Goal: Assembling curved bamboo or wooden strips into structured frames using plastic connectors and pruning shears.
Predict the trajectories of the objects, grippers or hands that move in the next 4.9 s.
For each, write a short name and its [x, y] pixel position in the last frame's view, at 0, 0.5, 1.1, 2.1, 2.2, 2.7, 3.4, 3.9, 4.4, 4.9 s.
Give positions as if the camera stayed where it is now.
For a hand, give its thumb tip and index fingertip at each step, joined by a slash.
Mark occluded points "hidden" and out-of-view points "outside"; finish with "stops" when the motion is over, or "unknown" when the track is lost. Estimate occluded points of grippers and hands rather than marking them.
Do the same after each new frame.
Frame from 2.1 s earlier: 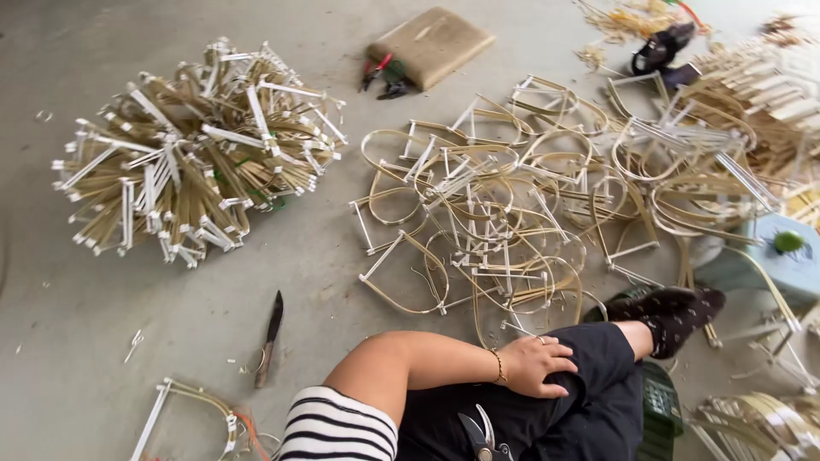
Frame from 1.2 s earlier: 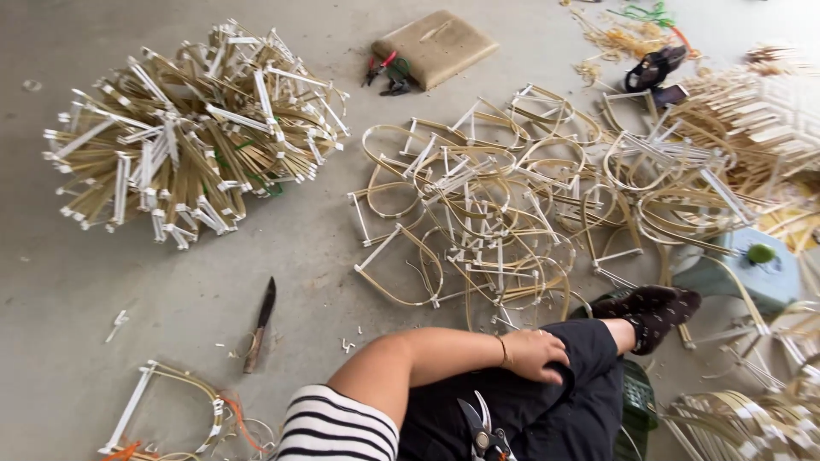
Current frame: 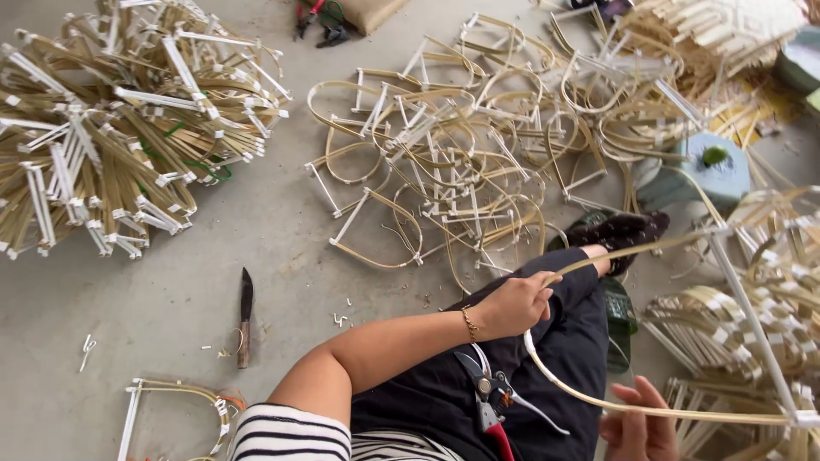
U-shaped bamboo frame with white crossbar: [660, 333] [655, 374] [700, 409] [569, 385] [568, 384] [561, 394] [485, 152] [501, 151] stops
U-shaped bamboo frame with white crossbar: hidden hidden hidden hidden hidden hidden outside [729, 378] [603, 385] [587, 396]
left hand: [548, 292]/[559, 280] [563, 322]/[573, 321] [589, 350]/[605, 323] [557, 296]/[560, 269] [555, 293]/[559, 268] [536, 290]/[537, 294] [469, 252]/[468, 244] [563, 331]/[568, 313] [556, 309]/[564, 288] [550, 317]/[559, 298]
right hand: [639, 412]/[644, 389] [628, 457]/[624, 451] [668, 431]/[674, 407] [571, 446]/[574, 419] [570, 452]/[573, 425] outside/[567, 438] outside outside outside/[650, 426] outside/[623, 459]

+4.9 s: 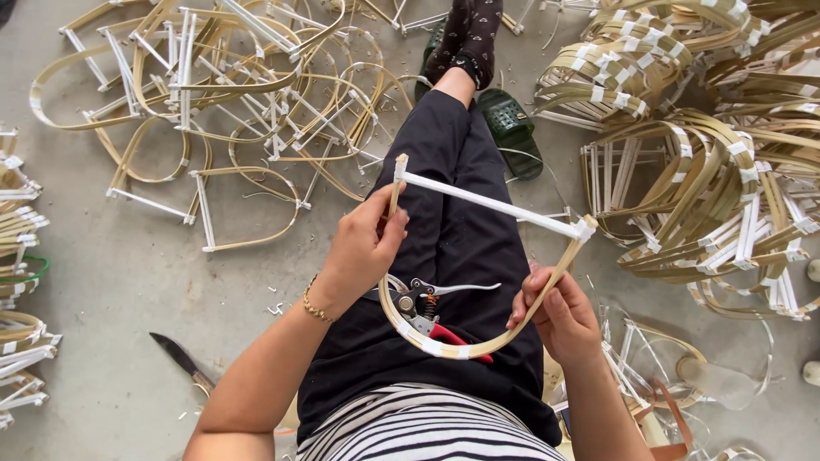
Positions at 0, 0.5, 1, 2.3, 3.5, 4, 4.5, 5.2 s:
red-handled pruning shears: [425, 310] [425, 310] [425, 310] [425, 310] [425, 310] [487, 308] [510, 304] [480, 281]
U-shaped bamboo frame with white crossbar: [477, 262] [481, 289] [474, 263] [384, 354] [350, 317] [383, 340] [393, 363] [384, 350]
left hand: [403, 213]/[403, 185] [403, 205]/[416, 188] [407, 224]/[418, 188] [458, 357]/[458, 353] [432, 347]/[426, 303] [385, 225]/[406, 197] [450, 258]/[468, 254] [428, 258]/[444, 257]
right hand: [555, 294]/[533, 288] [532, 362]/[523, 338] [516, 276]/[513, 262] [489, 354]/[495, 378] [487, 320]/[478, 321] [503, 336]/[501, 297] [514, 363]/[506, 290] [480, 317]/[478, 286]

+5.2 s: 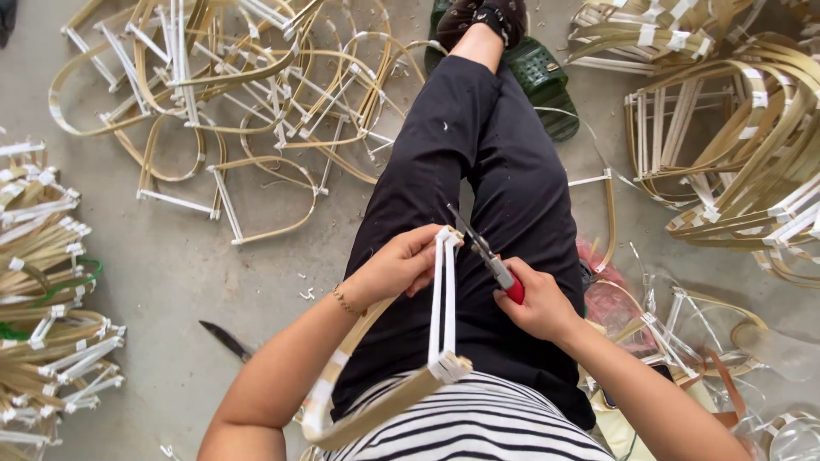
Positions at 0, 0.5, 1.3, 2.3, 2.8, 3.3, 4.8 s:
red-handled pruning shears: [493, 262] [438, 299] [442, 334] [442, 294] [451, 283] stops
U-shaped bamboo frame with white crossbar: [391, 346] [276, 97] [282, 97] [282, 97] [282, 97] [282, 97] hidden
U-shaped bamboo frame with white crossbar: hidden hidden hidden [648, 107] [486, 197] [496, 236] [557, 173]
left hand: [436, 244]/[453, 242] [289, 159]/[260, 124] [463, 316]/[460, 315] [450, 261]/[448, 237] [396, 158]/[418, 183] [402, 202]/[419, 223] [401, 219]/[408, 192]
right hand: [495, 299]/[493, 267] [463, 324]/[460, 289] [461, 352]/[462, 342] [643, 136]/[671, 125] [555, 263]/[578, 229] [567, 248]/[566, 219] [617, 250]/[639, 217]

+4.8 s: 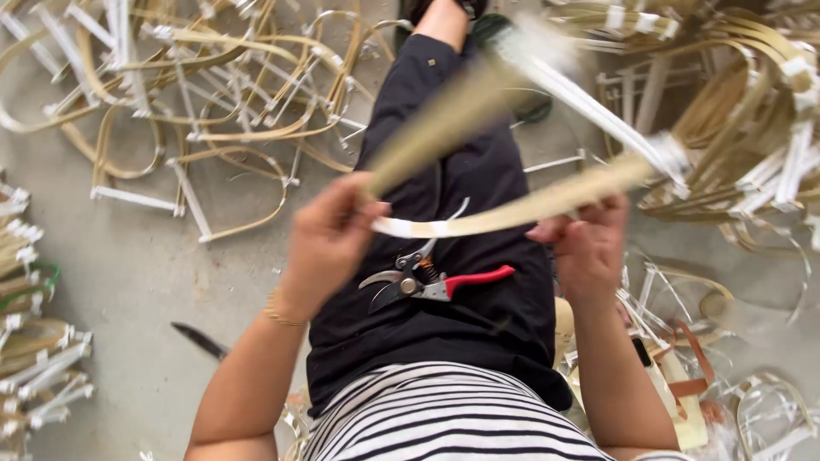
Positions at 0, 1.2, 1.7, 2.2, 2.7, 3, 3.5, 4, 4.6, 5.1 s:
U-shaped bamboo frame with white crossbar: [519, 147] outside outside hidden hidden hidden hidden hidden hidden hidden
U-shaped bamboo frame with white crossbar: hidden [663, 100] [664, 45] [465, 177] [472, 205] [483, 214] [522, 166] [490, 182] [416, 246] [372, 292]
left hand: [367, 207]/[371, 179] [356, 193]/[356, 181] [412, 174]/[417, 161] [344, 159]/[367, 197] [372, 194]/[394, 197] [392, 190]/[394, 172] [415, 181]/[420, 161] [410, 180]/[416, 167] [384, 164]/[398, 129] [452, 293]/[452, 288]
right hand: [586, 221]/[605, 187] [662, 106]/[695, 90] [647, 157]/[654, 140] [563, 194]/[555, 160] [546, 211]/[535, 195] [549, 249]/[543, 226] [572, 251]/[575, 207] [507, 300]/[526, 249] [522, 294]/[506, 263] [489, 291]/[489, 315]

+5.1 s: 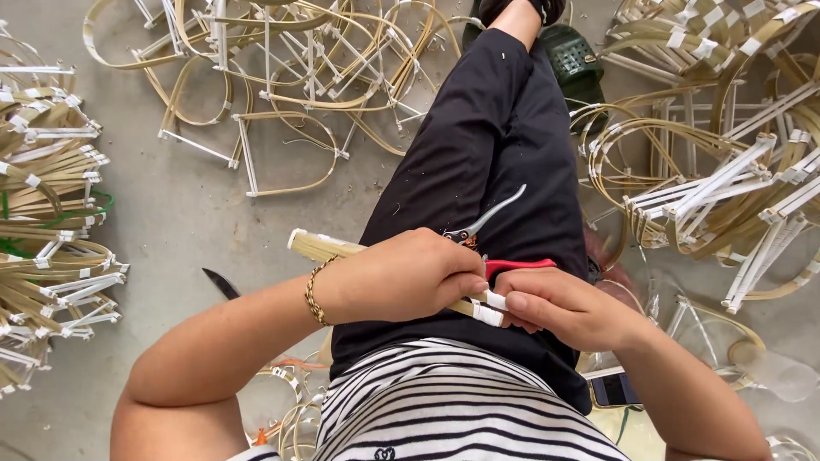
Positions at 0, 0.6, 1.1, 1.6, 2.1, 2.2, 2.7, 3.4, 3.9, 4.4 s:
red-handled pruning shears: [474, 250] [474, 250] [476, 248] [562, 257] [534, 278] [534, 279] [519, 278] [576, 203] [556, 233] [483, 285]
U-shaped bamboo frame with white crossbar: [400, 279] [404, 287] [397, 260] [395, 293] [408, 335] [412, 336] [416, 342] [433, 279] [404, 321] [228, 100]
left hand: [480, 292]/[478, 289] [475, 308]/[474, 298] [468, 323]/[490, 256] [403, 175]/[421, 130] [475, 232]/[494, 225] [476, 232]/[493, 228] [470, 247]/[486, 248] [390, 226]/[420, 190] [475, 242]/[480, 248] [197, 95]/[185, 82]
right hand: [512, 298]/[507, 322] [503, 298]/[515, 322] [503, 276]/[489, 214] [544, 305]/[540, 265] [529, 333]/[527, 257] [528, 334]/[524, 257] [519, 327]/[517, 261] [525, 252]/[528, 218] [539, 286]/[537, 240] [518, 272]/[516, 231]

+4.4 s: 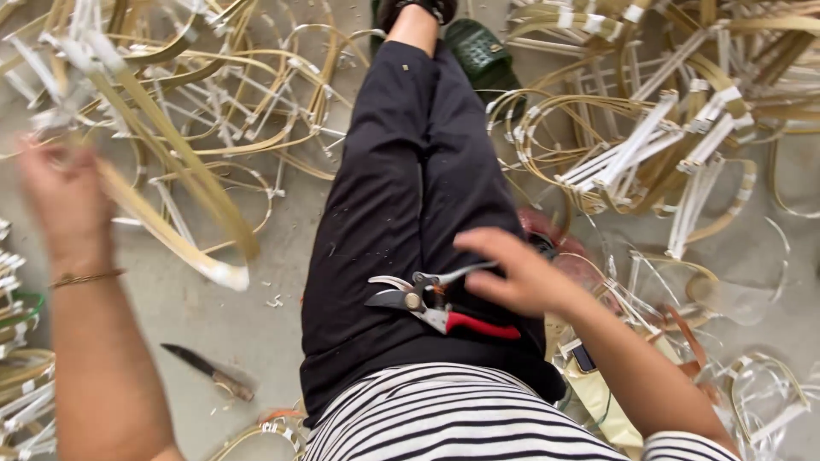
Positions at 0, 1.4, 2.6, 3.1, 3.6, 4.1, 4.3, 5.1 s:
U-shaped bamboo frame with white crossbar: hidden [560, 270] [579, 230] [526, 203] [459, 241] [440, 253] [319, 194] hidden
left hand: [103, 163]/[86, 152] [481, 247]/[467, 203] [424, 268]/[417, 222] [429, 294]/[419, 255] [384, 195]/[371, 156] [348, 191]/[353, 186] [243, 170]/[243, 162] [367, 209]/[368, 180]
right hand: [477, 277]/[467, 236] [679, 269]/[651, 255] [622, 215]/[617, 181] [578, 215]/[575, 186] [532, 269]/[530, 244] [497, 302]/[502, 271] [511, 263]/[506, 226] [764, 208]/[738, 218]

